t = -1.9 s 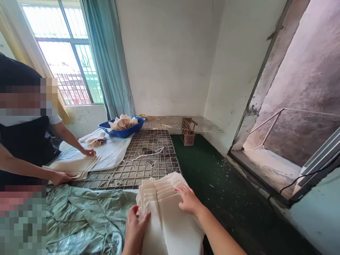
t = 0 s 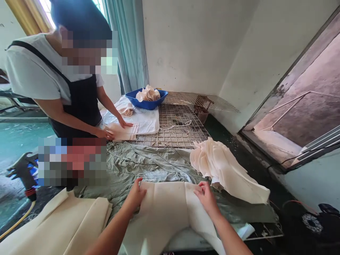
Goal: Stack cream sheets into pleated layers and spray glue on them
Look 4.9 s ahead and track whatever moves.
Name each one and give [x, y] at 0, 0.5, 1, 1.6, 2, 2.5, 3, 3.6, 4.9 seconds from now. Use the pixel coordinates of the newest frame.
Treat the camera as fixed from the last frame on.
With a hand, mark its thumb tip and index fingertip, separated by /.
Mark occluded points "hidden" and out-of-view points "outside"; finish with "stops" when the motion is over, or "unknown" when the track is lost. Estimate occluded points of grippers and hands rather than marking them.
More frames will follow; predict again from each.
cream seamed sheet: [61, 227] [61, 227] [61, 227] [61, 227] outside outside [169, 230] [171, 202] [134, 235]
left hand: [143, 189]/[142, 180] [145, 192]/[147, 196] [146, 201]/[148, 194] [86, 224]/[100, 204] [13, 243]/[19, 249] unknown
right hand: [195, 190]/[198, 187] [188, 188]/[187, 188] [193, 194]/[190, 193] [105, 214]/[104, 203] [91, 239]/[90, 240] outside [205, 198]/[203, 196] [191, 191]/[187, 191] [155, 221]/[160, 203]

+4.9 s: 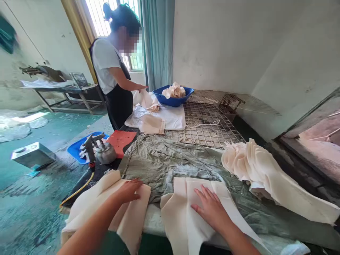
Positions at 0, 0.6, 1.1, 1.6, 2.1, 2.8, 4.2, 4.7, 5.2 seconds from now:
cream seamed sheet: [110, 209] [112, 197] [146, 202] [199, 209] [202, 204] [201, 206] stops
left hand: [136, 196]/[142, 184] [92, 203]/[103, 200] unknown
right hand: [193, 205]/[195, 191] [126, 210]/[125, 211] unknown

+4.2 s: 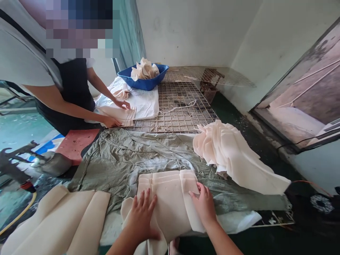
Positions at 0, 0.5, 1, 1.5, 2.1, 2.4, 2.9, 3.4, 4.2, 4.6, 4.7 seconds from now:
cream seamed sheet: [61, 223] [61, 223] [61, 223] [61, 223] [61, 223] [54, 245] outside outside [170, 215] stops
left hand: [159, 239]/[156, 197] [156, 210]/[156, 189] [156, 213]/[153, 189] [130, 207]/[134, 195] [77, 221]/[86, 209] [68, 228]/[83, 205] unknown
right hand: [193, 190]/[196, 184] [197, 187]/[195, 181] [181, 193]/[187, 180] [180, 195]/[189, 180] [96, 214]/[95, 207] [88, 230]/[80, 231] outside [185, 238]/[182, 226] [197, 196]/[192, 191] [197, 193]/[192, 190] [197, 192]/[192, 189]

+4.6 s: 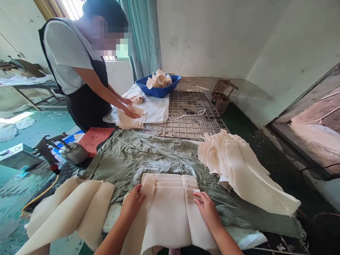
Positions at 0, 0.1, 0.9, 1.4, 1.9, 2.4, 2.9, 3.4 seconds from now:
cream seamed sheet: [69, 212] [69, 212] [69, 212] [69, 212] [69, 212] [69, 212] [69, 224] [42, 252]
left hand: [141, 194]/[142, 187] [139, 192]/[140, 195] [139, 195]/[141, 194] [147, 201]/[149, 189] [149, 197]/[150, 188] [94, 202]/[102, 191] [67, 203]/[78, 197] outside
right hand: [196, 199]/[192, 195] [197, 197]/[192, 194] [192, 198]/[185, 191] [186, 200]/[185, 191] [188, 198]/[185, 190] [169, 194]/[165, 186] [95, 204]/[94, 201] [97, 236]/[90, 238]

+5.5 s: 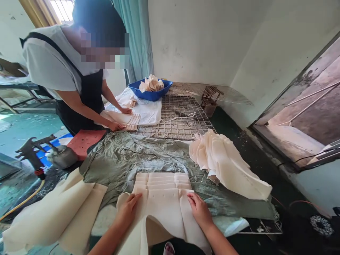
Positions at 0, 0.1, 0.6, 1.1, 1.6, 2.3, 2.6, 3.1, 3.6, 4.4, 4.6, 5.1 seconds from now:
cream seamed sheet: [162, 209] [163, 209] [162, 209] [157, 219] [157, 219] [157, 219] [157, 219] [157, 219] hidden hidden hidden hidden
cream seamed sheet: [56, 212] [56, 212] [56, 212] [56, 212] [56, 212] [56, 212] [41, 237] outside [164, 213] [161, 214] stops
right hand: [190, 197]/[185, 196] [190, 196]/[186, 195] [187, 197]/[183, 194] [167, 241]/[177, 200] [170, 237]/[177, 200] [77, 219]/[81, 192] [59, 226]/[58, 227] outside [194, 199]/[191, 189] [187, 200]/[182, 197] [187, 200]/[179, 199] [187, 200]/[179, 200]

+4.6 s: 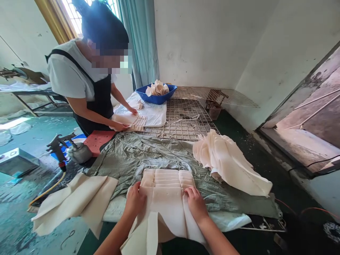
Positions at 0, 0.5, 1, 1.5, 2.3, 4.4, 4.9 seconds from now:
cream seamed sheet: [76, 202] [76, 202] [76, 202] [76, 202] [76, 202] [51, 213] [3, 246]
left hand: [142, 195]/[141, 183] [140, 185]/[142, 191] [139, 187]/[139, 190] [152, 201]/[150, 195] [152, 244]/[155, 201] [89, 192]/[98, 188] unknown
right hand: [190, 194]/[183, 193] [190, 194]/[182, 194] [171, 206]/[170, 190] [168, 206]/[169, 188] [166, 225]/[172, 190] [107, 189]/[106, 184] [66, 248]/[61, 248]

